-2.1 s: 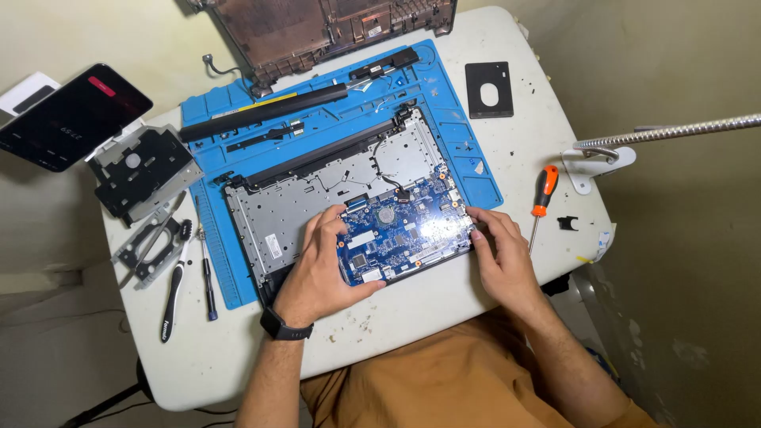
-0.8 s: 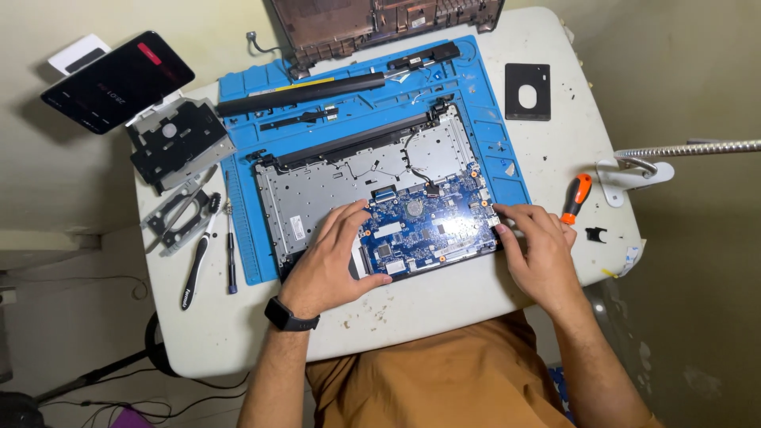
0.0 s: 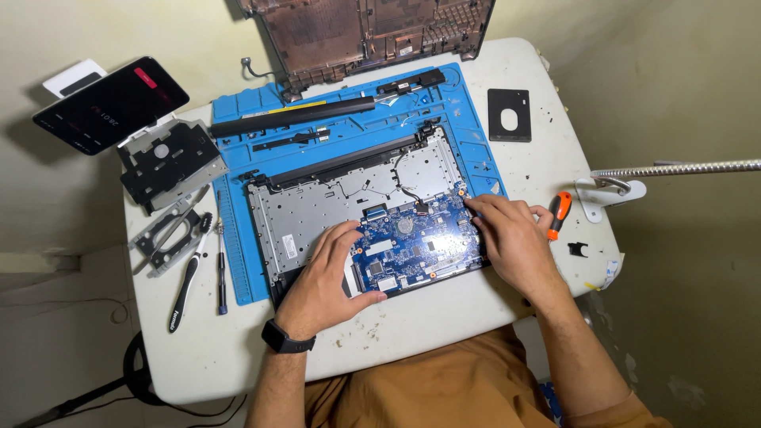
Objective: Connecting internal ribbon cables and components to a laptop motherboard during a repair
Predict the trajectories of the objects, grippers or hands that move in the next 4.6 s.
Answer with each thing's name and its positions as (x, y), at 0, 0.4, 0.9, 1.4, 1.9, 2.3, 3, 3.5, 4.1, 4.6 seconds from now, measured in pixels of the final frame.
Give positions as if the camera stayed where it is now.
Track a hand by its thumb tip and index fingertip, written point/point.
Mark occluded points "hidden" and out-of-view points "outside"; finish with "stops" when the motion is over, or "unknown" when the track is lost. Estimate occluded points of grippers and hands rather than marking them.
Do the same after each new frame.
left hand: (382, 296)/(363, 236) (358, 221)/(359, 211) (363, 203)/(368, 200) (361, 205)/(366, 200) (364, 213)/(368, 202) (368, 211)/(372, 203) stops
right hand: (477, 220)/(468, 205) (433, 226)/(420, 219) (401, 224)/(385, 214) (389, 218)/(381, 212) (405, 203)/(402, 199) (399, 206)/(396, 202) (392, 214)/(391, 205) stops

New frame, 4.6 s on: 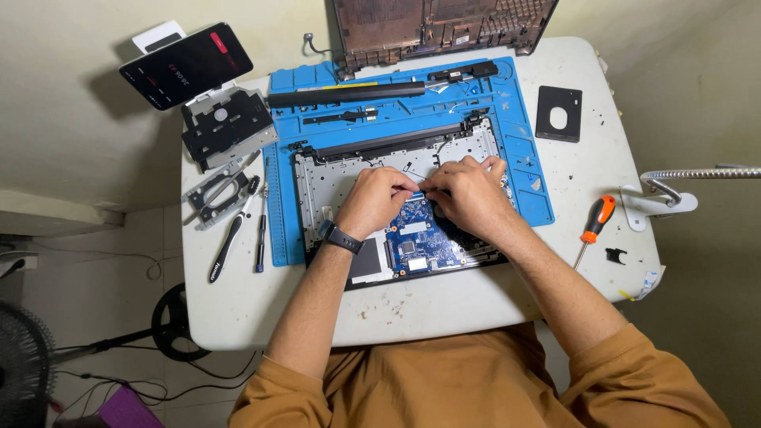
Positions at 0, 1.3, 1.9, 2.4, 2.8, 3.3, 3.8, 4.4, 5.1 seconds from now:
black display cable with connector: (440, 164) (440, 164) (440, 164) (440, 164) (440, 164) (440, 164) (440, 164) (458, 180) (475, 167)
left hand: (406, 193)/(417, 190) (408, 200)/(414, 191) (408, 197)/(412, 194) (408, 197)/(411, 188) (407, 197)/(411, 190) (398, 195)/(415, 195) (405, 200)/(413, 199) (436, 177)/(442, 169) (475, 175)/(478, 165)
right hand: (431, 197)/(431, 191) (431, 192)/(431, 191) (431, 194)/(430, 192) (428, 196)/(429, 188) (423, 194)/(424, 187) (440, 180)/(439, 175) (487, 187)/(488, 180) (463, 191)/(467, 185) (480, 170)/(485, 153)

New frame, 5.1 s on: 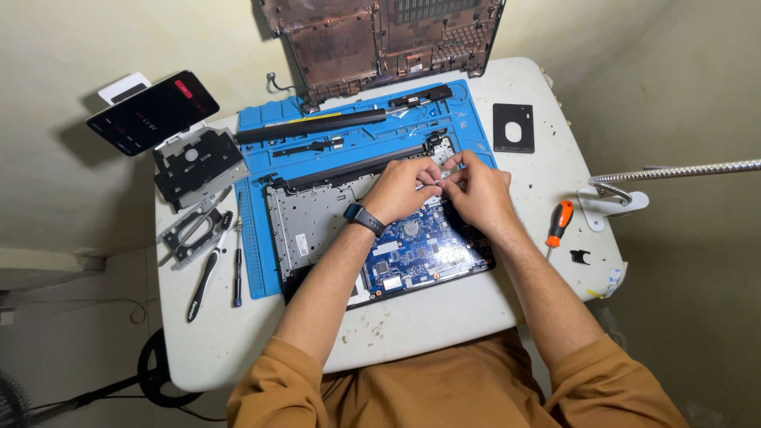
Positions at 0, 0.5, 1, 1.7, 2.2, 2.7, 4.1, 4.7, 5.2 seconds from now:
black display cable with connector: (438, 184) (434, 186) (434, 190) (434, 198) (435, 199) (436, 199) (434, 200) (426, 197) (426, 197)
left hand: (438, 192)/(440, 182) (436, 180)/(438, 177) (434, 186)/(436, 185) (438, 195)/(439, 195) (438, 194)/(441, 196) (439, 196)/(442, 196) (439, 197)/(443, 198) (354, 251)/(358, 237) (382, 300)/(382, 283)
right hand: (443, 187)/(446, 170) (438, 207)/(441, 199) (439, 206)/(443, 202) (458, 220)/(456, 214) (449, 229)/(450, 211) (443, 291)/(451, 213) (443, 291)/(443, 209) (436, 290)/(431, 232) (422, 287)/(419, 274)

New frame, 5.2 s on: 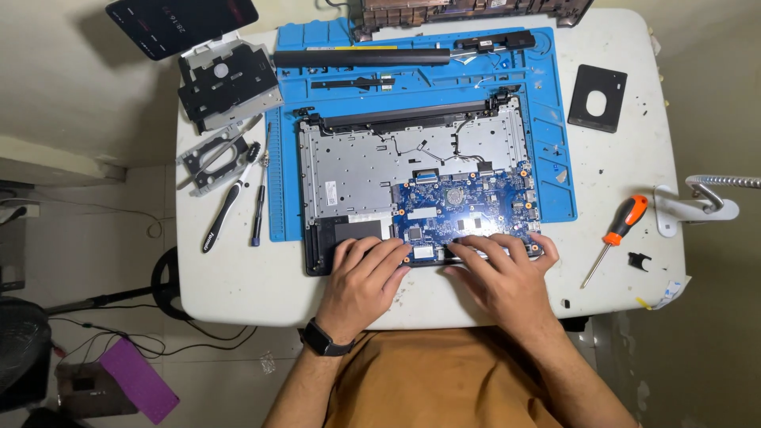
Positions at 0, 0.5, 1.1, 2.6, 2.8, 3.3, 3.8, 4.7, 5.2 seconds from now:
left hand: (406, 267)/(409, 249) (415, 264)/(416, 248) (440, 245)/(446, 238) (430, 232)/(433, 227) (432, 234)/(433, 228) (432, 234)/(433, 229) (431, 235)/(434, 229) (433, 271)/(443, 262) (436, 282)/(443, 258)
right hand: (453, 261)/(452, 246) (453, 258)/(445, 257) (456, 261)/(449, 259) (448, 255)/(447, 253) (449, 256)/(447, 252) (449, 254)/(446, 253) (448, 254)/(448, 249) (446, 250)/(468, 224) (457, 263)/(457, 247)

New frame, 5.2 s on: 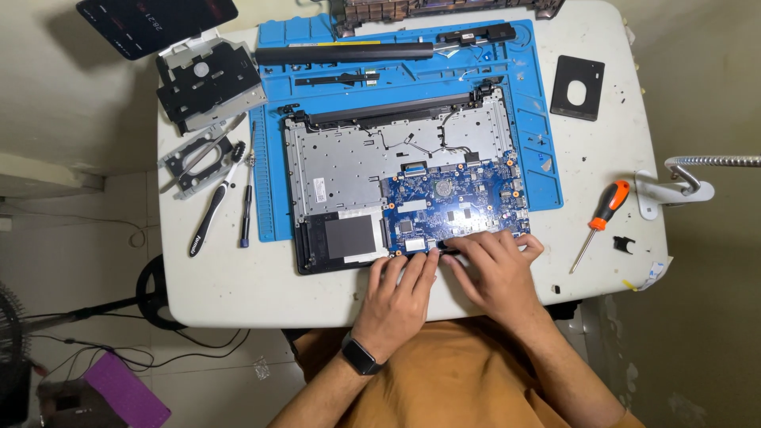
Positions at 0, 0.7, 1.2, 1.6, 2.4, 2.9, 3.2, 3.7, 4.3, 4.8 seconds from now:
left hand: (429, 277)/(435, 253) (433, 282)/(433, 252) (428, 289)/(433, 255) (416, 282)/(428, 258) (429, 280)/(431, 249) (435, 274)/(434, 245) (434, 271)/(434, 245) (426, 271)/(422, 239) (353, 280)/(289, 215) (339, 273)/(290, 245)
right hand: (450, 257)/(449, 242) (441, 258)/(439, 241) (464, 247)/(438, 242) (438, 246)/(441, 232) (461, 265)/(437, 257) (451, 263)/(442, 256) (453, 264)/(443, 257) (440, 270)/(437, 247) (482, 263)/(535, 190) (474, 259)/(518, 206)

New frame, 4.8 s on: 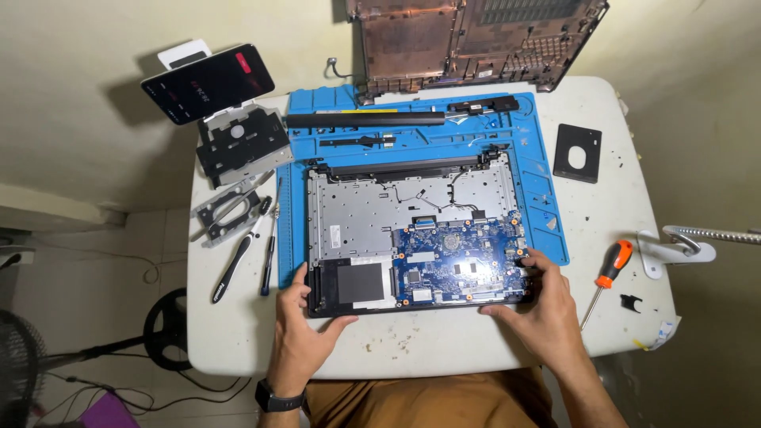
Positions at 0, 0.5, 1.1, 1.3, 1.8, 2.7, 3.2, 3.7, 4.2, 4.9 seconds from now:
left hand: (353, 322)/(308, 295) (354, 318)/(308, 295) (352, 310)/(304, 289) (354, 309)/(306, 277) (355, 309)/(301, 266) (355, 309)/(304, 279) (355, 310)/(304, 274) (356, 310)/(304, 265) (323, 255)/(303, 231) (321, 169)/(322, 146)
right hand: (484, 313)/(525, 262) (484, 307)/(528, 276) (484, 298)/(534, 273) (482, 300)/(522, 263) (493, 158)/(497, 125) (500, 145)/(495, 149) (503, 165)/(495, 150) (501, 170)/(494, 158) (482, 227)/(485, 193) (415, 312)/(417, 265)

